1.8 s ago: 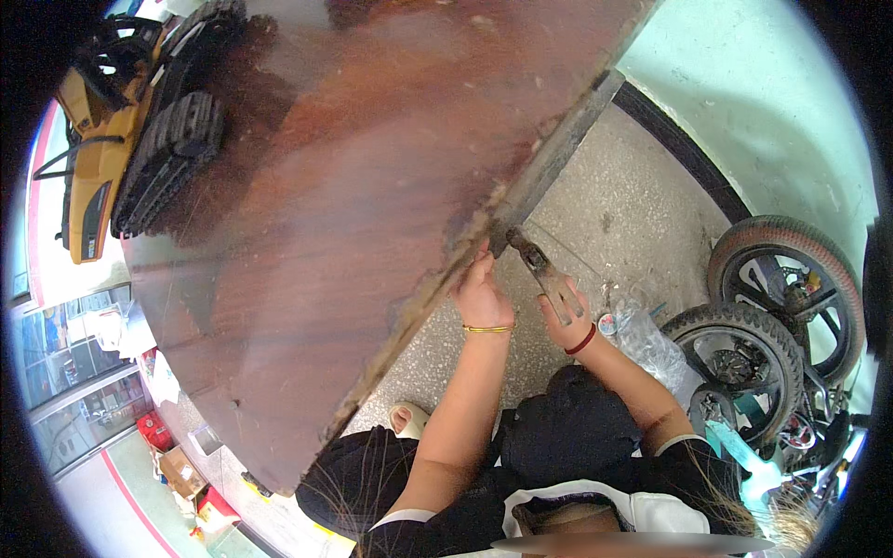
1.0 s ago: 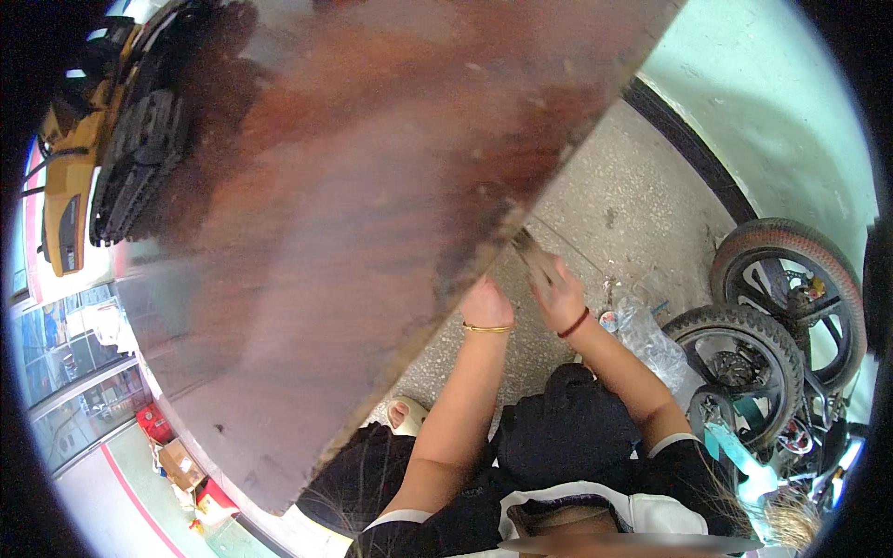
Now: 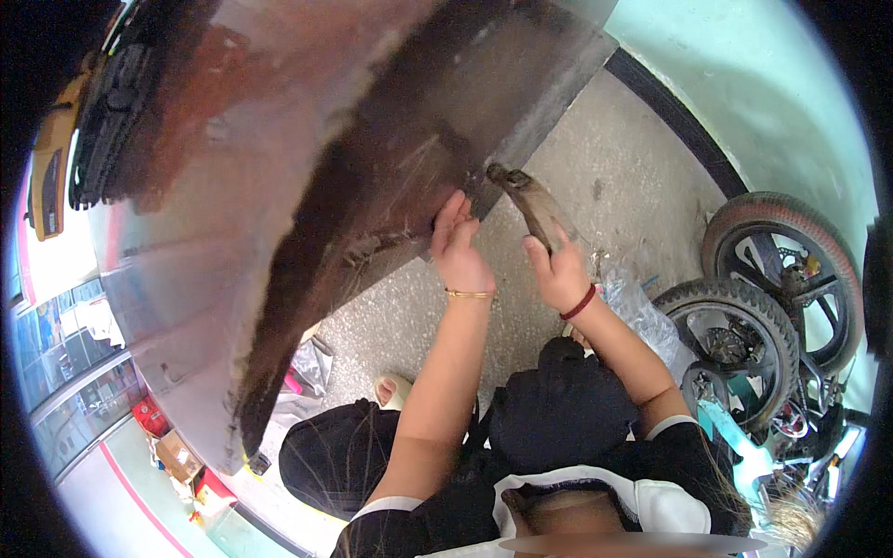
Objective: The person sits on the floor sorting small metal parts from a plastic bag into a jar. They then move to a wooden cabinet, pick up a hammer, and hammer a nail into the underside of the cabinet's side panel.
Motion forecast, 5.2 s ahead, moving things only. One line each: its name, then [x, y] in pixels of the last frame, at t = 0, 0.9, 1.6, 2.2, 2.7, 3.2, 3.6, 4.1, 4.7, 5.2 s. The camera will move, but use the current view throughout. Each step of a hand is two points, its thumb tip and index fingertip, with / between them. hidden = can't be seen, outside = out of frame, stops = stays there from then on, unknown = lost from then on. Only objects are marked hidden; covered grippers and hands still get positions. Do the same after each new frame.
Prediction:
claw hammer with wooden handle: [533, 209] [533, 203] [515, 231] [534, 222] [563, 232] [533, 220] [532, 215] [539, 234] [541, 221] [522, 207]
left hand: [469, 223]/[458, 197] [480, 215]/[467, 194] [441, 203]/[388, 197] [445, 207]/[385, 203] [436, 205]/[384, 205] [437, 209]/[389, 205] [444, 203]/[397, 201] [449, 204]/[408, 201] stops
right hand: [523, 244]/[536, 222] [525, 223]/[538, 218] [494, 249]/[509, 220] [525, 245]/[531, 216] [536, 245]/[538, 221] [524, 238]/[537, 218] [524, 237]/[539, 221] [525, 249]/[542, 234] [522, 229]/[541, 215] [520, 234]/[538, 216]

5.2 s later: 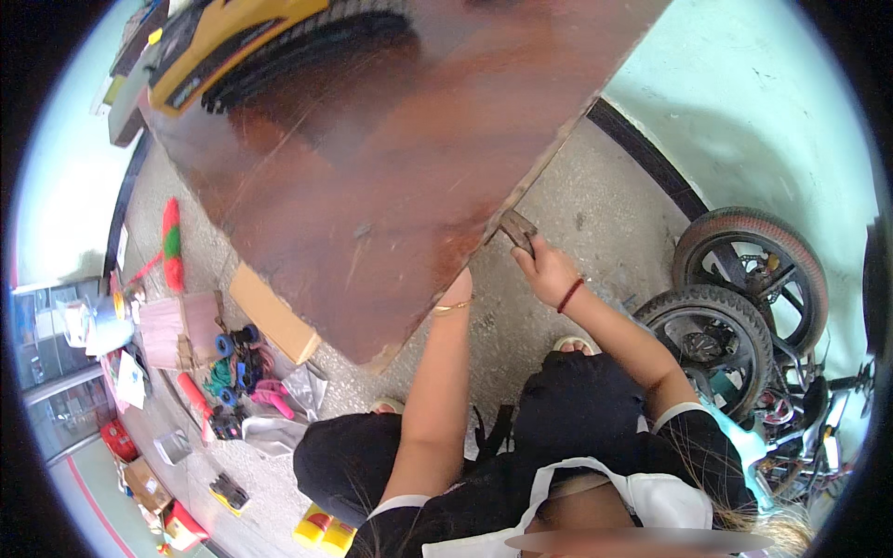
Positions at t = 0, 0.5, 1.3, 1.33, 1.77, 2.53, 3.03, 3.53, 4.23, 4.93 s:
claw hammer with wooden handle: [520, 234] [514, 232] [507, 234] [511, 234] [564, 239] [467, 263] [471, 265] [480, 262] [495, 257] [502, 225]
left hand: [461, 226]/[429, 217] [452, 225]/[405, 219] [449, 225]/[397, 223] [449, 224]/[397, 223] [452, 243]/[392, 235] [411, 241]/[352, 231] [393, 251]/[347, 241] [379, 282]/[353, 273] [425, 256]/[376, 242] [429, 252]/[375, 237]
right hand: [519, 257]/[533, 243] [518, 253]/[530, 246] [516, 254]/[529, 249] [515, 252]/[529, 247] [558, 255]/[553, 259] [476, 286]/[471, 268] [476, 292]/[475, 270] [501, 284]/[494, 258] [513, 278]/[515, 257] [523, 248]/[532, 240]

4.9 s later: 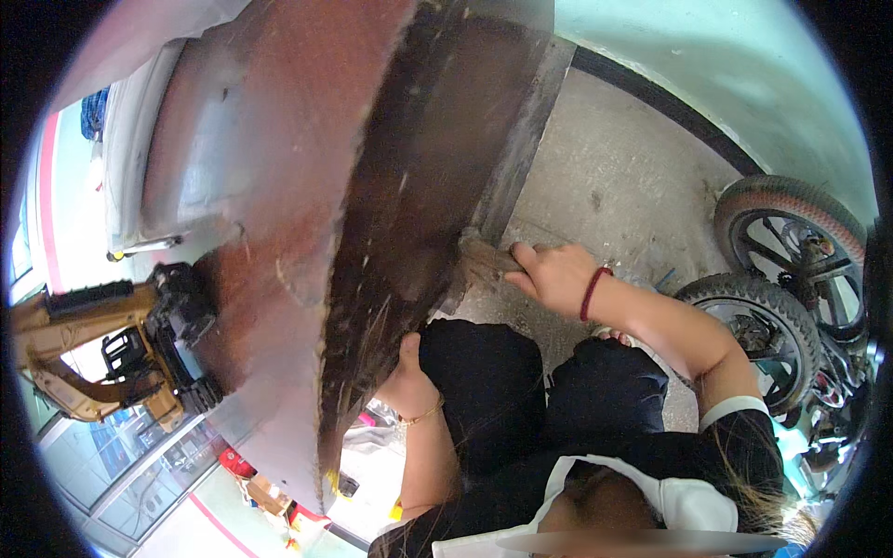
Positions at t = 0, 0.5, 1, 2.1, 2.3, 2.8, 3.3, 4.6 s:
claw hammer with wooden handle: [491, 258] [488, 287] [476, 297] [534, 246] [509, 242] [506, 236] [507, 232] [532, 255]
left hand: [412, 327]/[365, 325] [400, 334]/[361, 327] [395, 335]/[352, 330] [398, 331]/[356, 323] [402, 333]/[360, 326] [409, 330]/[361, 328] [402, 333]/[359, 327] [419, 323]/[385, 321]
right hand: [516, 280]/[529, 262] [512, 301]/[518, 274] [505, 306]/[515, 284] [520, 269]/[526, 251] [494, 258]/[500, 245] [493, 254]/[498, 236] [500, 254]/[498, 233] [538, 277]/[537, 246]

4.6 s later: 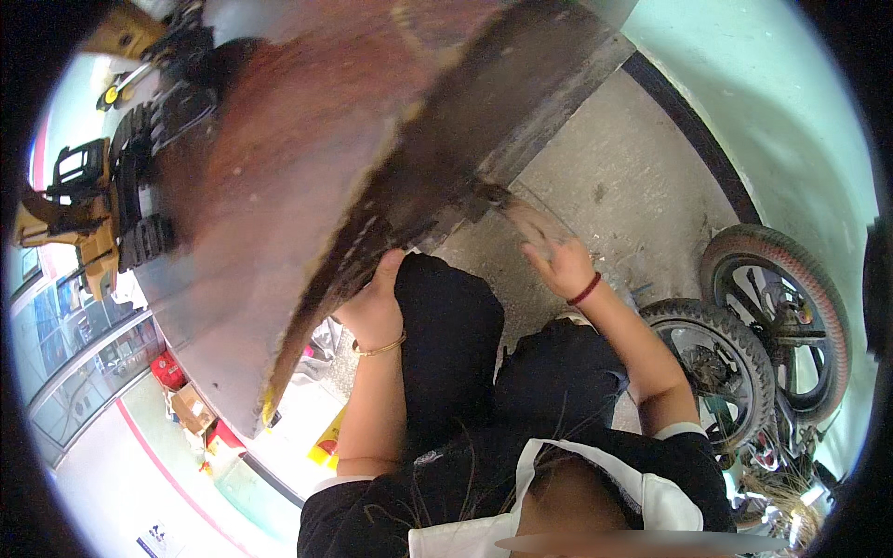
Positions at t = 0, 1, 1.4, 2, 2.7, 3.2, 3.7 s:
claw hammer with wooden handle: [525, 219] [475, 224] [481, 217] [496, 206] [534, 203] [577, 281] hidden
left hand: [397, 250]/[360, 240] [393, 253]/[354, 240] [379, 257]/[334, 241] [381, 251]/[339, 236] [403, 239]/[359, 227] [403, 235]/[353, 225] [412, 221]/[369, 210]
right hand: [525, 243]/[532, 213] [493, 249]/[504, 227] [498, 251]/[506, 225] [503, 236]/[512, 218] [522, 234]/[530, 222] [553, 287]/[557, 270] [508, 242]/[507, 229]

